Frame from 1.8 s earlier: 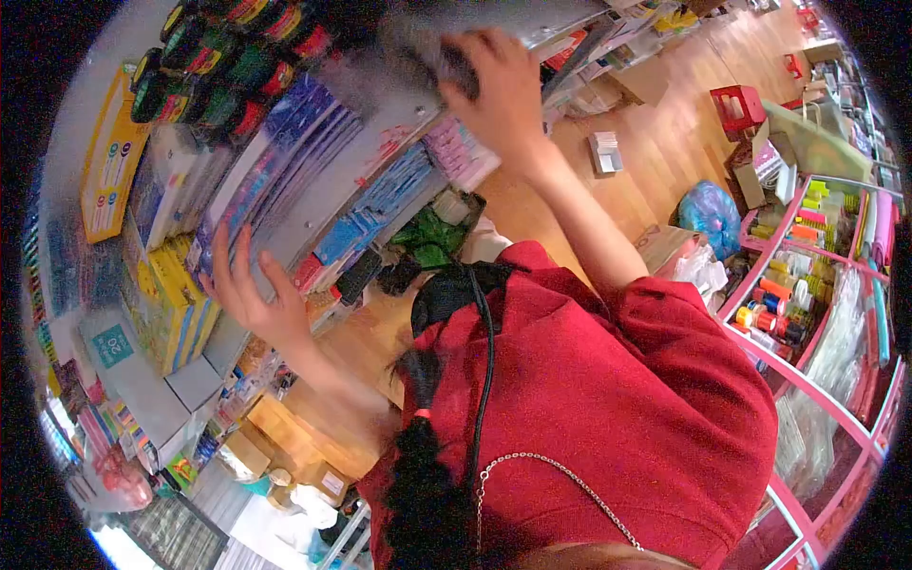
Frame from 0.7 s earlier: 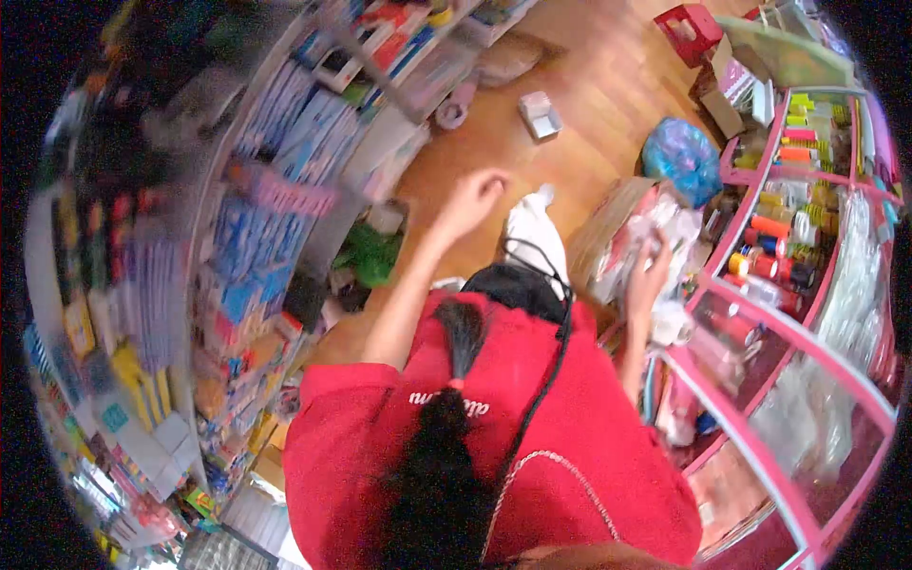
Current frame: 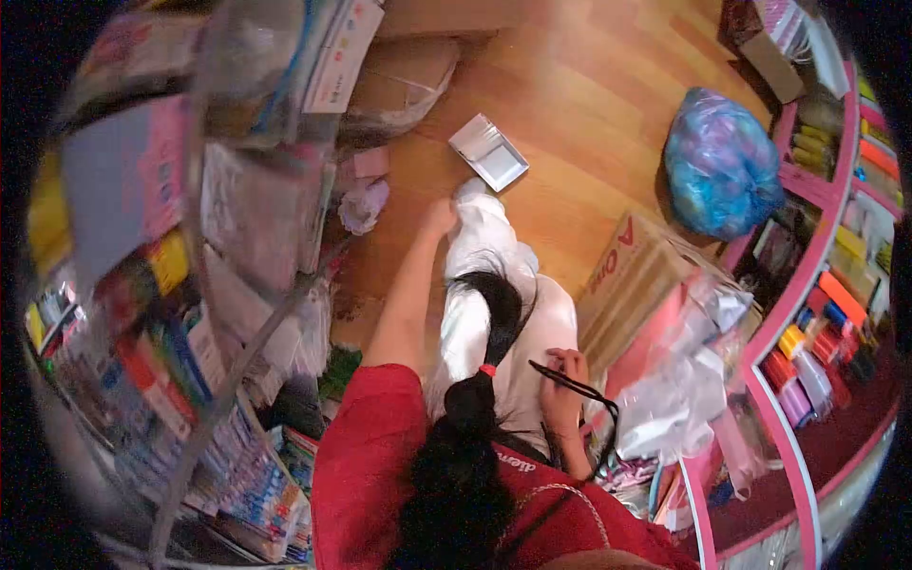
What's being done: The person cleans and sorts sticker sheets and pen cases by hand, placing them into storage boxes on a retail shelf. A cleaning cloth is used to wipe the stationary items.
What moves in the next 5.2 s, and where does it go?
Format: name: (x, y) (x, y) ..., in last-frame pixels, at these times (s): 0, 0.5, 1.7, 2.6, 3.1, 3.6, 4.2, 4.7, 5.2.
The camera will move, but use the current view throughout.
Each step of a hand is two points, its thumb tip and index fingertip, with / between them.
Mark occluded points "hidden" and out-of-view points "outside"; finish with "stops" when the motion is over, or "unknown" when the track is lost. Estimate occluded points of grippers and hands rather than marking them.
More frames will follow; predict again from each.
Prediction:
open white cardboard box: (489, 152) (488, 153) (480, 152) (490, 157) (520, 190) outside outside outside outside
white sticker packs with red print: (475, 138) (473, 136) (470, 136) (479, 139) (474, 155) outside outside outside outside
left hand: (456, 208)/(452, 205) (481, 172)/(475, 170) (385, 178)/(382, 182) (372, 183)/(380, 182) (397, 257)/(412, 232) outside/(265, 561) outside outside outside
right hand: (555, 366)/(555, 353) (577, 208)/(587, 202) (526, 176)/(534, 167) (520, 178)/(518, 179) (622, 229)/(612, 226) unknown

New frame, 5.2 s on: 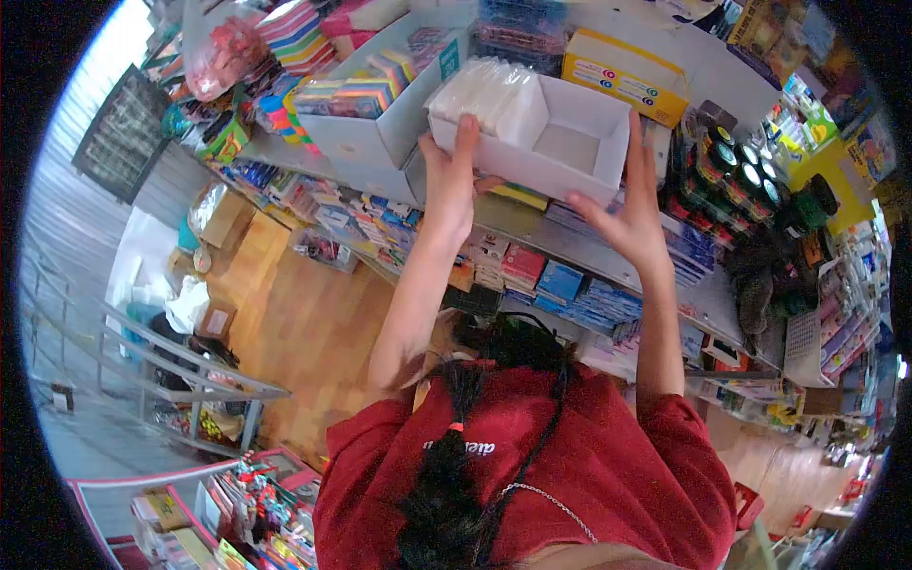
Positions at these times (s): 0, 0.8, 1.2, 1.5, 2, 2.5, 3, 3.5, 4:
open white cardboard box: (527, 131) (528, 95) (529, 87) (531, 86) (491, 62) (491, 62) (491, 62) hidden hidden
white sticker packs with red print: (486, 97) (489, 66) (499, 60) (499, 59) (410, 57) hidden hidden hidden hidden
left hand: (463, 117)/(452, 116) (523, 124)/(517, 83) (531, 115)/(516, 86) (530, 113)/(518, 84) (465, 234)/(482, 209) (173, 371)/(182, 370) (129, 341)/(136, 339) (139, 229)/(144, 229) (200, 153)/(202, 131)
right hand: (563, 204)/(634, 113) (561, 139)/(606, 92) (602, 94)/(622, 59) (621, 87)/(630, 73) (605, 110)/(606, 83) (302, 251)/(307, 266) (204, 235)/(208, 246) (193, 136)/(192, 126) (204, 137)/(214, 120)

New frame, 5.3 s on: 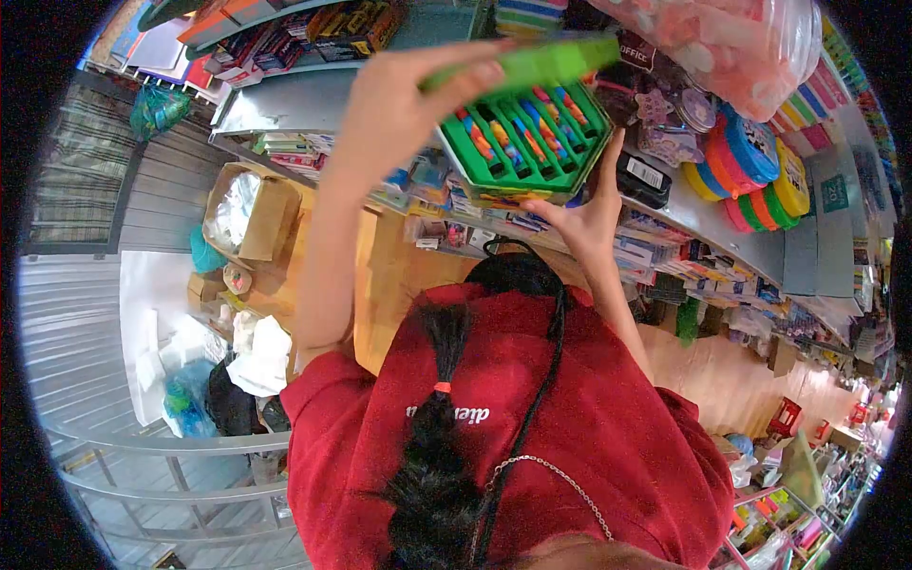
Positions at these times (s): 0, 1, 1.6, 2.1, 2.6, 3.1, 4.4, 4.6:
green hexagonal art set box: (523, 138) (529, 160) (525, 168) (655, 330) (734, 435) (718, 398) (581, 257) (560, 239)
hexagonal Winnie the Pooh lid: (520, 66) (521, 122) (535, 130) (663, 318) (749, 429) (724, 381) (533, 197) (500, 173)
left hand: (501, 81)/(493, 56) (530, 203)/(544, 142) (450, 202)/(414, 89) (595, 393)/(597, 239) (703, 465)/(751, 395) (676, 455)/(704, 377) unknown
right hand: (522, 204)/(628, 131) (525, 204)/(635, 134) (543, 225)/(616, 153) (651, 424)/(736, 374) (717, 487)/(765, 458) (717, 465)/(776, 387) (651, 206)/(653, 172) (728, 276)/(737, 251)

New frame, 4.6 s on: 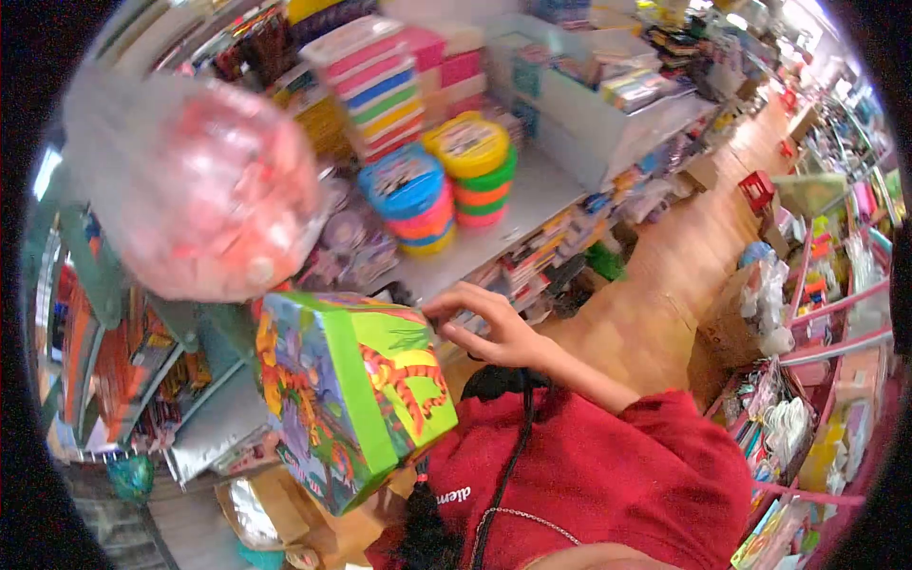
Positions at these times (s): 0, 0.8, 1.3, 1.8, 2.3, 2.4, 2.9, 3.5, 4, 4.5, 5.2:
green hexagonal art set box: (388, 392) (691, 256) (723, 162) (702, 146) (703, 130) (704, 128) (709, 76) (684, 22) (661, 20) (658, 29) (664, 32)
hexagonal Winnie the Pooh lid: (314, 399) (678, 242) (712, 151) (683, 148) (696, 137) (697, 134) (692, 52) (676, 8) (653, 4) (650, 12) (655, 17)
yellow display box: hidden (620, 23) (620, 23) (609, 25) (666, 17) (695, 23) (743, 42) (742, 54) (739, 54) stops
left hand: (372, 416)/(323, 426) (650, 241)/(610, 212) (690, 161)/(660, 136) (698, 160)/(678, 151) (714, 147)/(706, 143) (714, 144)/(706, 139) (711, 86)/(704, 70) (688, 34)/(675, 23) (663, 25)/(654, 14) (659, 34)/(652, 20) (664, 32)/(657, 24)
right hand: (447, 329)/(431, 307) (755, 258)/(752, 250) (732, 130)/(729, 121) (635, 32)/(627, 24) (684, 17)/(676, 10) (711, 19)/(702, 13) (765, 52)/(758, 42) (760, 60)/(753, 53) stops

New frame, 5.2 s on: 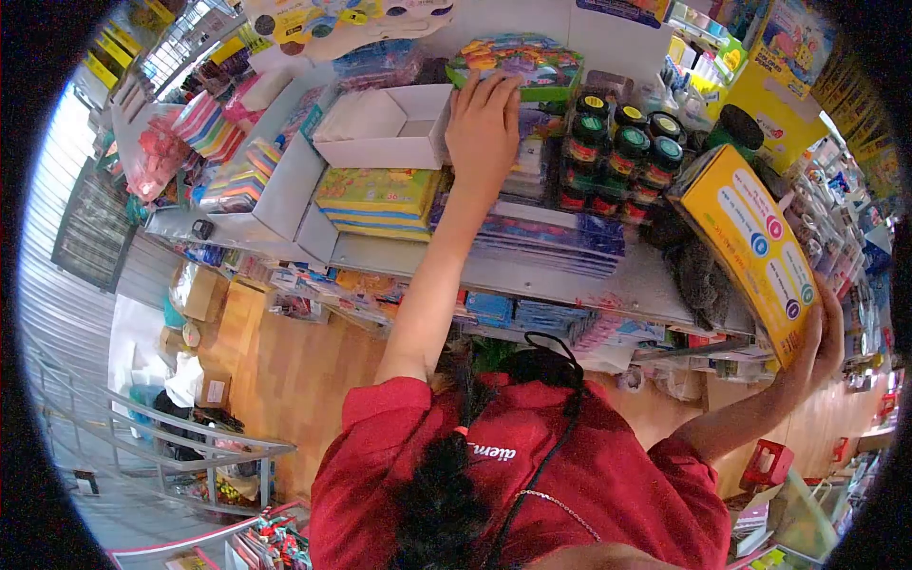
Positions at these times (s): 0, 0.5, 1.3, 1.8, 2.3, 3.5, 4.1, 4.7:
dark gray cleaning cloth: (695, 274) (695, 274) (695, 274) (695, 274) (693, 259) (633, 371) (597, 334) (407, 288)
green hexagonal art set box: (527, 97) (498, 114) stops
hexagonal Winnie the Pooh lid: (516, 63) (492, 89) stops
yellow display box: (748, 249) (586, 88) (518, 40) (501, 47) (480, 57) stops
white sticker packs with red print: (361, 117) (361, 117) (361, 117) hidden hidden (368, 109) (328, 205) (395, 314)
left hand: (522, 98)/(516, 78) (509, 104)/(508, 60) (460, 47)/(453, 21) (450, 43)/(452, 9) (320, 271)/(337, 265) (379, 113)/(352, 98) (278, 234)/(302, 187) (345, 340)/(397, 299)
right hand: (819, 306)/(820, 280) (681, 114)/(670, 90) (578, 44)/(580, 34) (577, 60)/(578, 39) (686, 274)/(708, 259) (651, 401)/(670, 386) (592, 381)/(634, 370) (384, 302)/(378, 253)

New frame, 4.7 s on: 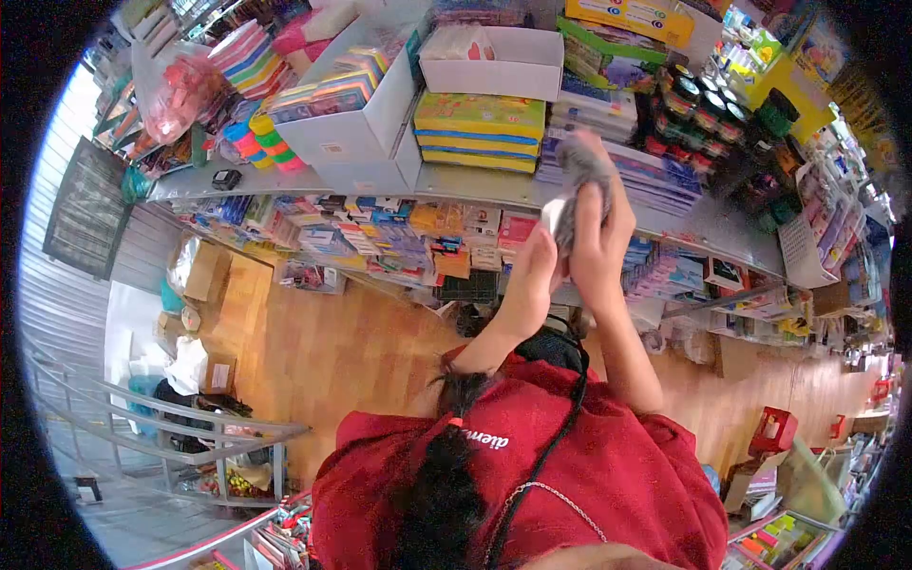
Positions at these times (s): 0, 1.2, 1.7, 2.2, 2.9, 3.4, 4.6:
dark gray cleaning cloth: (584, 185) (528, 290) (524, 213) (520, 196) (488, 198) (489, 197) (523, 226)
white sticker packs with red print: (554, 218) (544, 224) (492, 199) (496, 237) (470, 188) hidden (502, 195)
left hand: (538, 228)/(572, 197) (541, 223)/(506, 161) (479, 207)/(500, 161) (468, 196)/(521, 183) (442, 183)/(488, 173) (432, 188)/(479, 175) (474, 192)/(480, 202)
right hand: (582, 189)/(580, 141) (564, 212)/(532, 194) (522, 221)/(526, 182) (511, 211)/(504, 168) (472, 240)/(463, 194) (475, 232)/(458, 190) (515, 204)/(527, 190)

